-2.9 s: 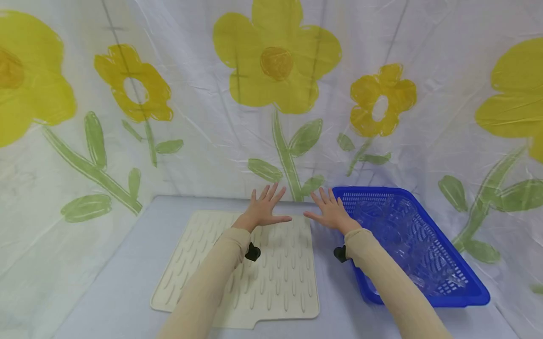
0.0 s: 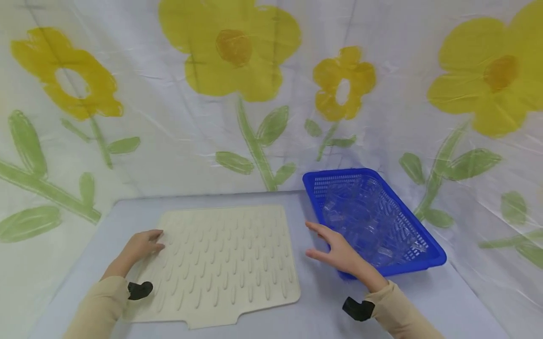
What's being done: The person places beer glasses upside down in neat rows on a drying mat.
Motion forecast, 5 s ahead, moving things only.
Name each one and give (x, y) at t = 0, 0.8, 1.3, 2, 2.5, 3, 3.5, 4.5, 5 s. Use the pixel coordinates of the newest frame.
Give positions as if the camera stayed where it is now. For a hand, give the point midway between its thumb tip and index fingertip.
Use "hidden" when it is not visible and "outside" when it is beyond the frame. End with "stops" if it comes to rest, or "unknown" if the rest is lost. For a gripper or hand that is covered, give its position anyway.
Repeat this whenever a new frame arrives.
clear beer glass with handle: (363, 245) (363, 245) (363, 245) (363, 245) (357, 244) (356, 244) (356, 243) (359, 236) (362, 227)
right hand: (302, 237) (346, 247) (363, 239) (363, 236) (358, 237) (358, 236) (357, 236) (363, 226) (369, 217)

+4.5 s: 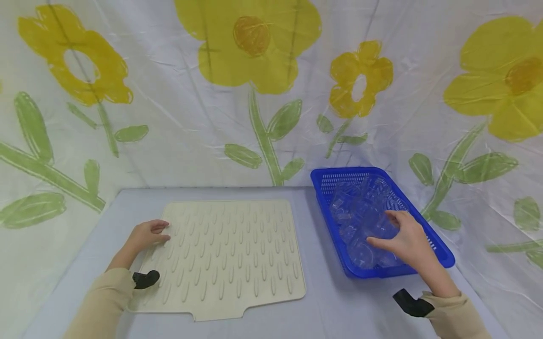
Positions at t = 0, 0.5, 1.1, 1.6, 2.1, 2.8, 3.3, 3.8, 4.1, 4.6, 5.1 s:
clear beer glass with handle: (372, 236) (377, 228) (374, 222) (359, 218) (324, 216) (282, 219) (272, 221) (269, 221) (269, 218) (266, 217) (264, 225)
right hand: (374, 226) (381, 217) (380, 209) (360, 204) (322, 205) (279, 207) (276, 204) (281, 208) (284, 206) (286, 205) (285, 217)

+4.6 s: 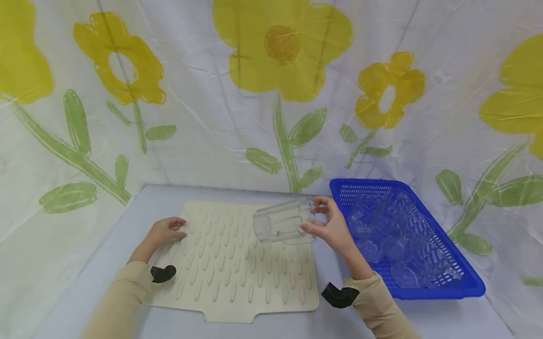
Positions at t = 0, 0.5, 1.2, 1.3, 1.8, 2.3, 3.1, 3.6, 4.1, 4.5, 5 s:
clear beer glass with handle: (285, 223) (281, 231) (274, 234) (274, 234) (272, 236) (273, 238) (278, 238) (278, 238) (279, 234) (277, 236) (273, 239)
left hand: (183, 229) (182, 228) (160, 206) (166, 202) (216, 213) (248, 242) (252, 239) (255, 227) (264, 219) (266, 220) (267, 224)
right hand: (305, 213) (302, 224) (295, 227) (294, 228) (294, 229) (295, 229) (300, 232) (299, 245) (294, 250) (285, 255) (276, 261)

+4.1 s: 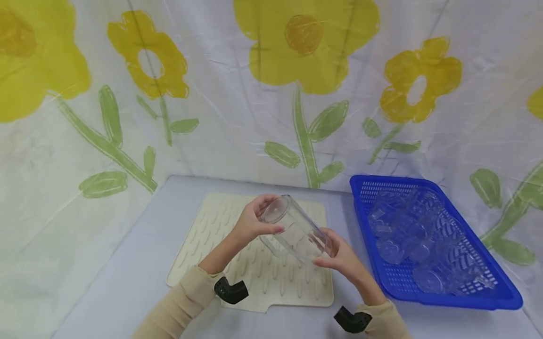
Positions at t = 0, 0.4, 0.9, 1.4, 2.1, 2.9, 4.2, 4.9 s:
clear beer glass with handle: (294, 229) (291, 230) (288, 234) (285, 242) (282, 239) (253, 210) (227, 191) (222, 195)
left hand: (279, 214) (281, 214) (282, 219) (284, 229) (279, 225) (249, 195) (221, 175) (216, 180)
right hand: (308, 245) (300, 250) (290, 255) (284, 257) (285, 256) (305, 256) (328, 276) (333, 282)

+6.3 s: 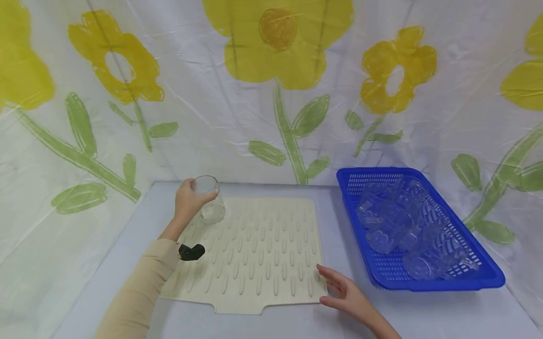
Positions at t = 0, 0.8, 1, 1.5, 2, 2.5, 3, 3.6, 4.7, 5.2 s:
right hand: (316, 280) (342, 259) (353, 251) (402, 229) (432, 221) (459, 222) (464, 228) (457, 234) (445, 237) (445, 236)

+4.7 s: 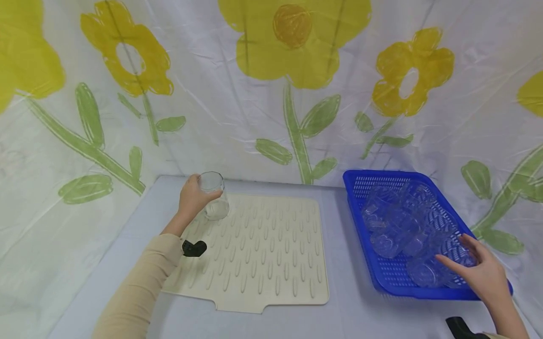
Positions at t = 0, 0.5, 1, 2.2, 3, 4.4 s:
clear beer glass with handle: (440, 264) (440, 263) (438, 260) (444, 253) (447, 243) (353, 241)
right hand: (452, 245) (452, 244) (448, 243) (463, 233) (467, 219) (353, 226)

